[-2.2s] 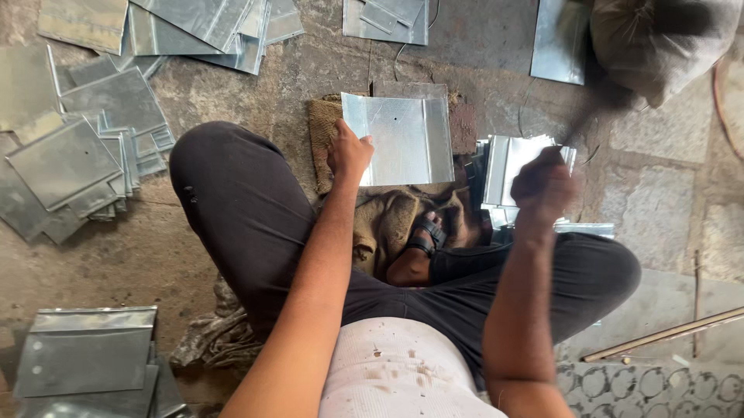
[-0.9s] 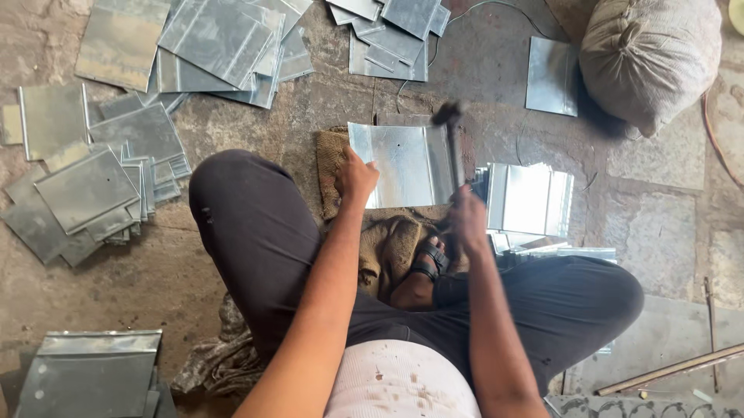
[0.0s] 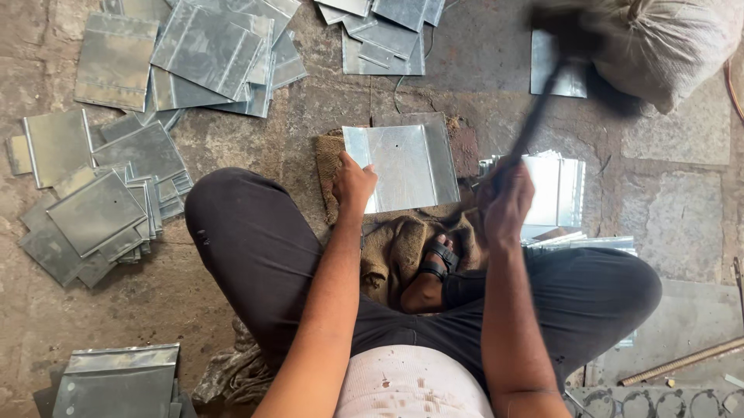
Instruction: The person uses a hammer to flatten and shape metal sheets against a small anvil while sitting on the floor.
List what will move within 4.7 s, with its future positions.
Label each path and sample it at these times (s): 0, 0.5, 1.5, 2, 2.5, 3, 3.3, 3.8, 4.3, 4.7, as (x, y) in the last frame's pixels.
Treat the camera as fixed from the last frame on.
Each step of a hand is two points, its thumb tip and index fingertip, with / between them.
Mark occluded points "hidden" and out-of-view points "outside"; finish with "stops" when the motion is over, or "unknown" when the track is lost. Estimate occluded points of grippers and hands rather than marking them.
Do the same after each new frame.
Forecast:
dark metal hammer: (542, 99) (455, 147) (484, 193) (480, 177) (487, 177) (580, 160) (463, 199) (684, 343) (594, 177) (491, 223)
ridged metal sheet with small hole: (401, 167) (399, 169) (414, 150) (408, 137) (405, 154) (396, 153) stops
left hand: (370, 167)/(345, 157) (370, 169)/(349, 163) (371, 174)/(386, 161) (414, 194)/(409, 164) (393, 173)/(383, 159) (402, 151)/(403, 133) (399, 148)/(404, 127) (406, 150)/(404, 134) (402, 147)/(405, 127) (406, 144)/(401, 123)
right hand: (521, 169)/(495, 177) (471, 184)/(455, 199) (477, 205)/(467, 220) (466, 202)/(461, 213) (471, 199)/(464, 210) (530, 216)/(516, 213) (469, 226)/(457, 238) (617, 320)/(604, 274) (566, 253)/(538, 243) (470, 248)/(460, 256)

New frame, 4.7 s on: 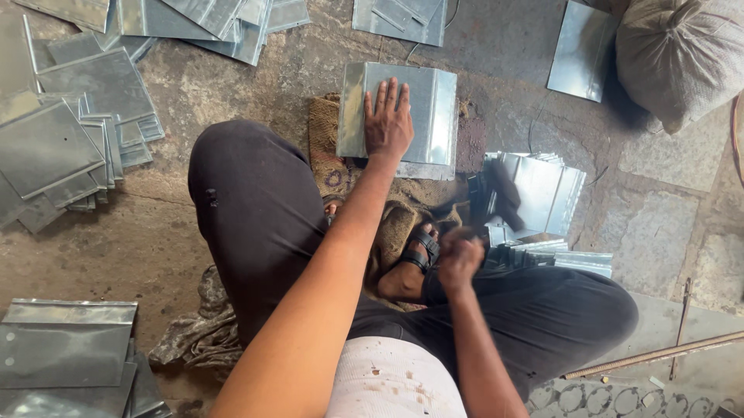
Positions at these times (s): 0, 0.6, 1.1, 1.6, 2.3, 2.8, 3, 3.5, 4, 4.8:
dark metal hammer: (488, 209) (646, 343) (698, 258) (485, 153) (473, 147) (551, 204) (470, 140) (624, 248) (715, 147) (709, 201)
ridged metal sheet with small hole: (396, 113) (398, 112) (396, 109) (396, 112) (396, 118) (394, 123) (392, 121) (397, 125) (398, 123) (395, 132)
left hand: (405, 107)/(403, 83) (405, 109)/(406, 85) (403, 109)/(405, 84) (406, 112)/(407, 88) (408, 121)/(407, 94) (403, 125)/(403, 101) (402, 121)/(401, 97) (406, 126)/(409, 92) (412, 130)/(411, 96) (412, 138)/(407, 104)
right hand: (464, 233)/(448, 237) (557, 295)/(543, 255) (658, 281)/(614, 247) (478, 202)/(463, 213) (475, 195)/(461, 205) (508, 207)/(488, 201) (468, 182)/(455, 197) (548, 221)/(536, 195) (651, 194)/(607, 175) (616, 201)/(589, 171)

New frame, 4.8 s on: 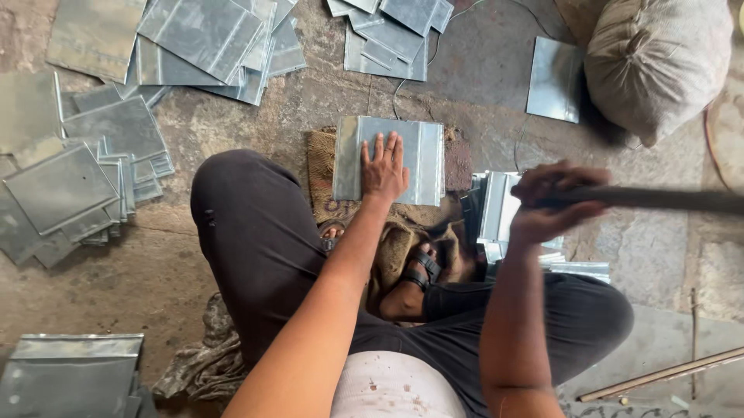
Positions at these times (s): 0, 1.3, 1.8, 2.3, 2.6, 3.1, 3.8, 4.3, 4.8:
dark metal hammer: (674, 200) (452, 154) (462, 175) (450, 197) (435, 208) (440, 199) (448, 198) (487, 180) (626, 220)
ridged metal sheet with small hole: (388, 160) (389, 161) (390, 155) (387, 138) (388, 143) (374, 145) (372, 130) (381, 128) (387, 133)
left hand: (405, 165)/(398, 134) (401, 166)/(397, 138) (395, 159)/(395, 129) (396, 144)/(392, 114) (403, 150)/(395, 111) (359, 131)/(328, 112) (363, 135)/(329, 126) (368, 135)/(337, 124) (373, 136)/(341, 121)
right hand: (590, 206)/(563, 181) (448, 185)/(448, 193) (463, 212)/(452, 226) (444, 225)/(446, 235) (438, 240)/(437, 244) (440, 227)/(431, 235) (442, 225)/(436, 233) (471, 199)/(466, 196) (550, 231)/(534, 220)

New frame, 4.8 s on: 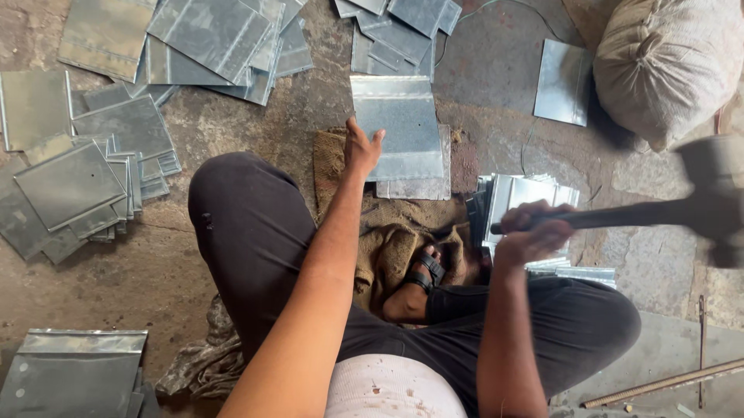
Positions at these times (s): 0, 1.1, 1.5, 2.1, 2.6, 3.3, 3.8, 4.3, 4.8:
dark metal hammer: (639, 215) (648, 169) (436, 170) (457, 184) (648, 236) (458, 171) (445, 182) (446, 181) (646, 268)
ridged metal sheet with small hole: (396, 128) (409, 124) (411, 117) (408, 122) (403, 123) (392, 124) (382, 140) (386, 150) (387, 128)
left hand: (382, 131)/(350, 116) (390, 127)/(364, 115) (389, 125)/(363, 111) (388, 128)/(365, 115) (380, 131)/(358, 118) (370, 132)/(351, 123) (365, 159)/(334, 148) (369, 152)/(329, 101) (374, 140)/(330, 130)
right hand: (561, 226)/(544, 215) (576, 220)/(562, 210) (440, 208)/(438, 216) (445, 212)/(442, 218) (555, 245)/(536, 221) (461, 198)/(455, 203) (445, 212)/(443, 216) (445, 211)/(432, 224) (566, 286)/(538, 256)

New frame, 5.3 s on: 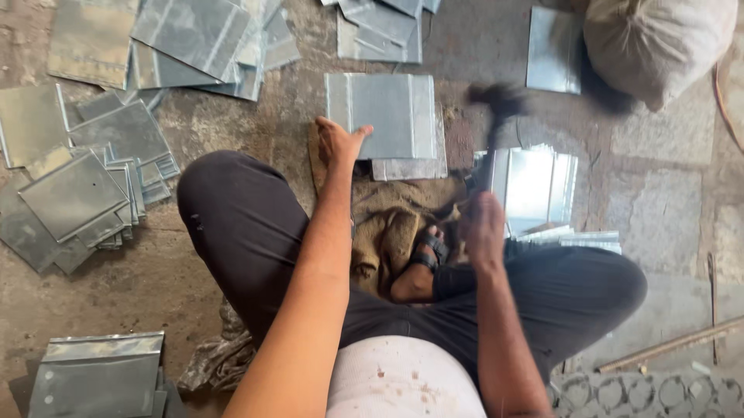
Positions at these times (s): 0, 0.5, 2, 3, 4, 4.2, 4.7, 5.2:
dark metal hammer: (489, 145) (456, 165) (438, 136) (444, 164) stops
ridged metal sheet with small hole: (380, 116) (376, 114) (382, 118) (375, 111) (229, 39) stops
left hand: (369, 129)/(323, 122) (363, 128)/(321, 124) (369, 128)/(317, 116) (353, 118)/(322, 126) (391, 109)/(380, 91) (393, 142)/(384, 124) (383, 134)/(376, 120) (385, 139)/(378, 123)
right hand: (483, 199)/(468, 214) (454, 202)/(444, 218) (441, 162)/(443, 172) (450, 190)/(436, 215) (500, 200)/(511, 209) (499, 202)/(509, 217) (509, 206)/(510, 216) (533, 192)/(531, 197)

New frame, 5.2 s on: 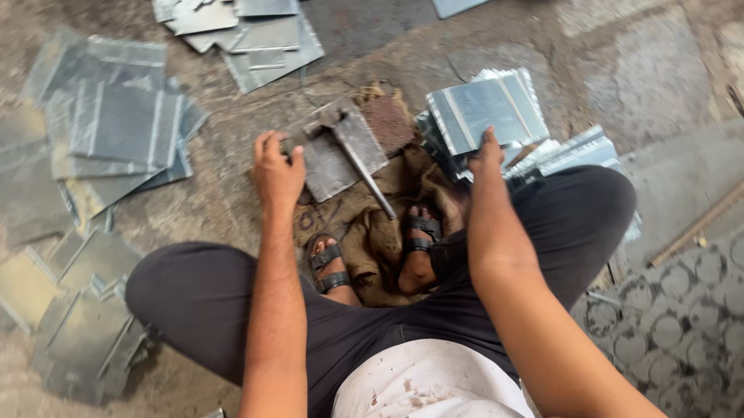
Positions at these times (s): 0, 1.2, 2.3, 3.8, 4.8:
dark metal hammer: (356, 159) (354, 168) (350, 176) (366, 124) (360, 105)
ridged metal sheet: (487, 111) (274, 135) (262, 147) (280, 157) (282, 153)
left hand: (299, 149)/(285, 137) (237, 140)/(228, 152) (264, 139)/(230, 158) (282, 152)/(245, 164) (277, 148)/(232, 152)
right hand: (493, 121)/(497, 125) (373, 181)/(379, 159) (386, 184)/(394, 180) (394, 152)/(400, 148) (389, 135)/(395, 132)

